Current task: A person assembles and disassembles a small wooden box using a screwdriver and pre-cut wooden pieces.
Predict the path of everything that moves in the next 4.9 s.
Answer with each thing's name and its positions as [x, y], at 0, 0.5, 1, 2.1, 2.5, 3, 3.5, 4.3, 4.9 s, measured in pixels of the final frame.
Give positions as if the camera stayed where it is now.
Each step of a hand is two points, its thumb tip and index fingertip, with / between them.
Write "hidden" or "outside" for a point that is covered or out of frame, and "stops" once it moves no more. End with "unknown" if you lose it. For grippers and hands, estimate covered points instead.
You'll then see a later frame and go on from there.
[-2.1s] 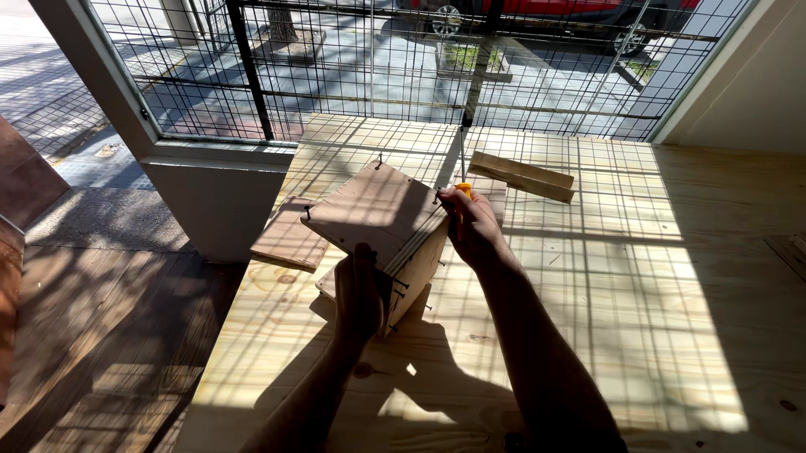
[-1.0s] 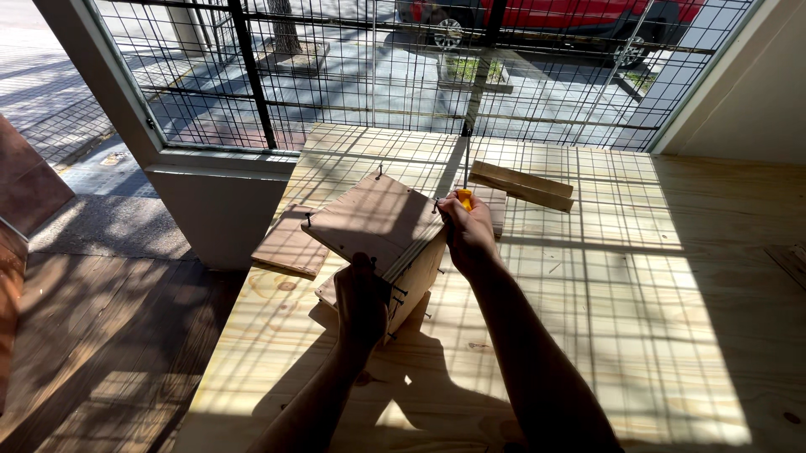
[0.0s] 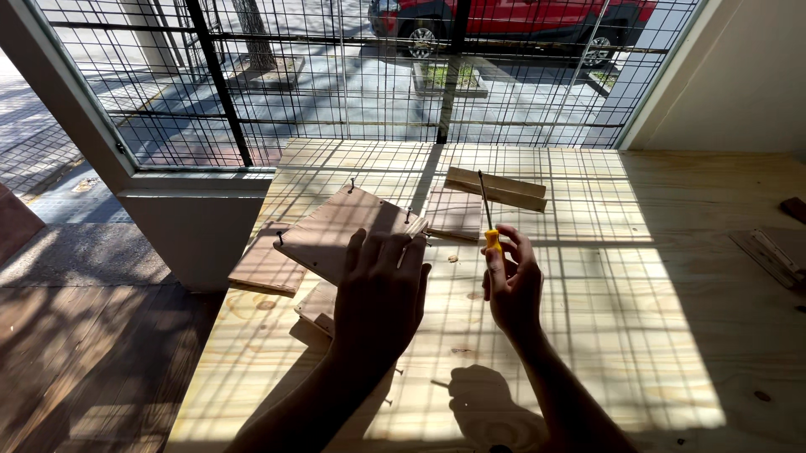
yellow-handled screwdriver: [491, 233] [484, 250] [474, 262] [481, 287] [482, 282] [481, 283] [486, 272] [487, 268] [484, 265]
left hand: [423, 271]/[421, 241] [390, 272]/[398, 241] [404, 260]/[405, 243] [387, 259]/[386, 256] stops
right hand: [494, 249]/[498, 229] [487, 264]/[493, 247] [481, 284]/[490, 269] [493, 301]/[495, 294] [500, 293]/[500, 285] [494, 303]/[493, 290] [500, 279]/[492, 272] [509, 293]/[507, 267] [508, 290]/[505, 269]

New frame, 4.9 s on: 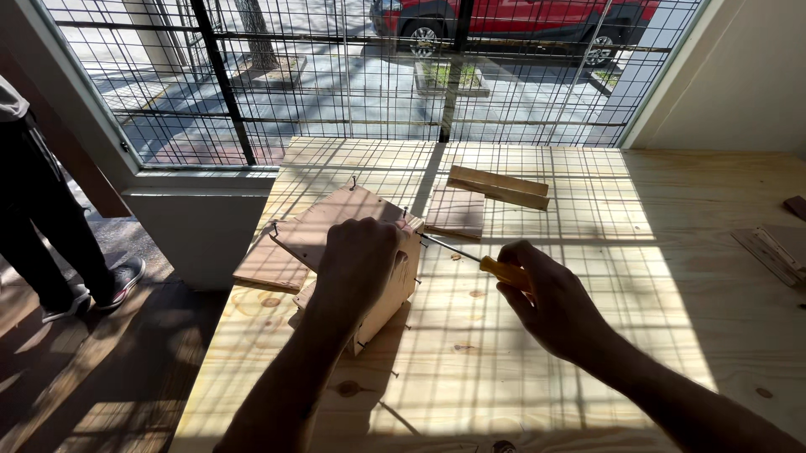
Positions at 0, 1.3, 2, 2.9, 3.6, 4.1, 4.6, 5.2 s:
yellow-handled screwdriver: [482, 262] [473, 265] [475, 262] [475, 254] [474, 256] [468, 261] [471, 256] [463, 253]
left hand: [393, 256]/[386, 250] [390, 252]/[380, 249] [387, 253]/[378, 259] [389, 253]/[379, 255] [390, 252]/[384, 250] [392, 252]/[385, 248] [392, 253]/[388, 253] [388, 250]/[393, 236]
right hand: [506, 287]/[503, 265] [491, 261]/[481, 290] [484, 267]/[487, 271] [485, 265]/[488, 251] [482, 273]/[480, 257] [478, 275]/[482, 264] [492, 289]/[485, 259] [465, 258]/[478, 274]

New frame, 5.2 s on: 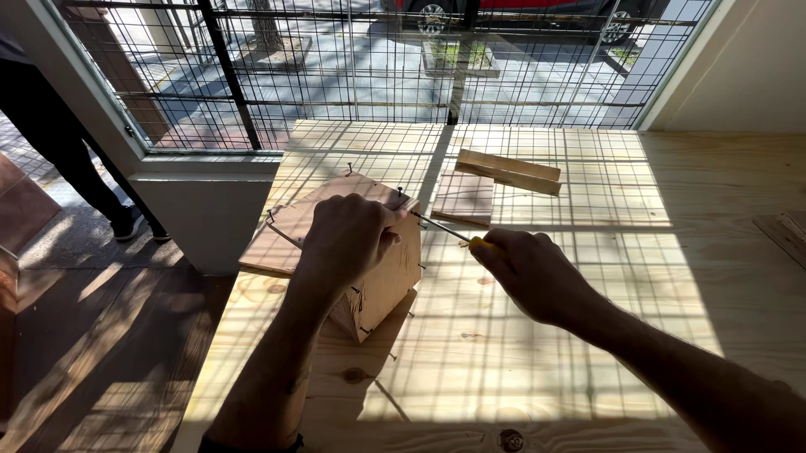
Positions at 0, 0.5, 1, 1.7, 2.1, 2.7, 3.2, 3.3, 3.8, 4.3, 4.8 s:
left hand: [393, 238]/[398, 223] [390, 235]/[384, 239] [393, 240]/[392, 232] [394, 239]/[398, 227] [388, 238]/[380, 235] [393, 238]/[396, 231] [386, 235]/[381, 236] stops
right hand: [473, 247]/[486, 263] [495, 260]/[490, 238] [476, 239]/[477, 268] [496, 247]/[496, 240] [470, 237]/[476, 270] [489, 243]/[493, 236] [475, 230]/[471, 260] [478, 231]/[479, 248] [485, 243]/[494, 242] [485, 257]/[480, 240] [485, 239]/[484, 230]

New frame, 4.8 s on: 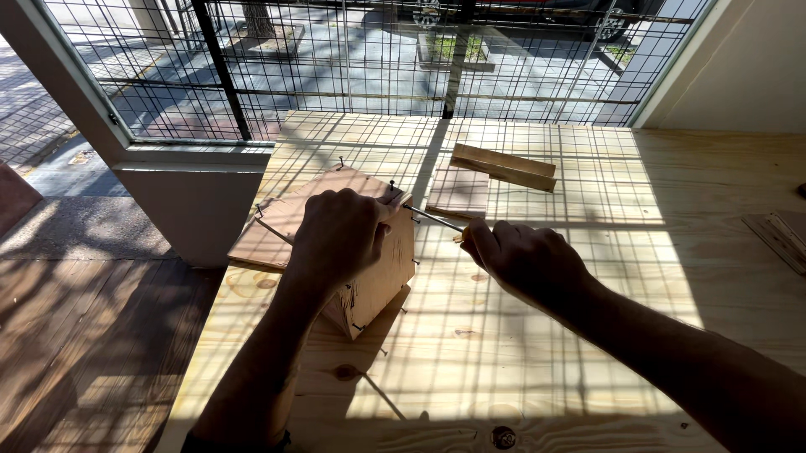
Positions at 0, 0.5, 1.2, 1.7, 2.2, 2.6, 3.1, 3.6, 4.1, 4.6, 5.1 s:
partly assembled wooden box: [348, 242] [348, 240] [348, 240] [349, 240] [348, 240] [348, 242] [352, 241] [346, 251] [346, 249] [330, 269] [382, 294]
yellow-handled screwdriver: [463, 232] [461, 229] [459, 226] [464, 222] [462, 224] [459, 226] [455, 256] [483, 256] [488, 253] [497, 251] [496, 250]
left hand: [377, 227]/[375, 230] [371, 222]/[370, 229] [371, 222]/[367, 228] [375, 222]/[375, 226] [373, 221]/[367, 230] [374, 222]/[371, 228] [377, 200]/[398, 169] [226, 172]/[179, 136] [306, 219]/[335, 218] [394, 275]/[393, 259] [474, 307]/[430, 252]
right hand: [481, 236]/[481, 227] [467, 242]/[468, 233] [453, 238]/[472, 256] [475, 242]/[477, 225] [461, 239]/[481, 241] [458, 216]/[465, 252] [450, 260]/[452, 277] [469, 258]/[470, 273] [475, 255]/[477, 272] [485, 251]/[487, 267] [484, 250]/[482, 264]

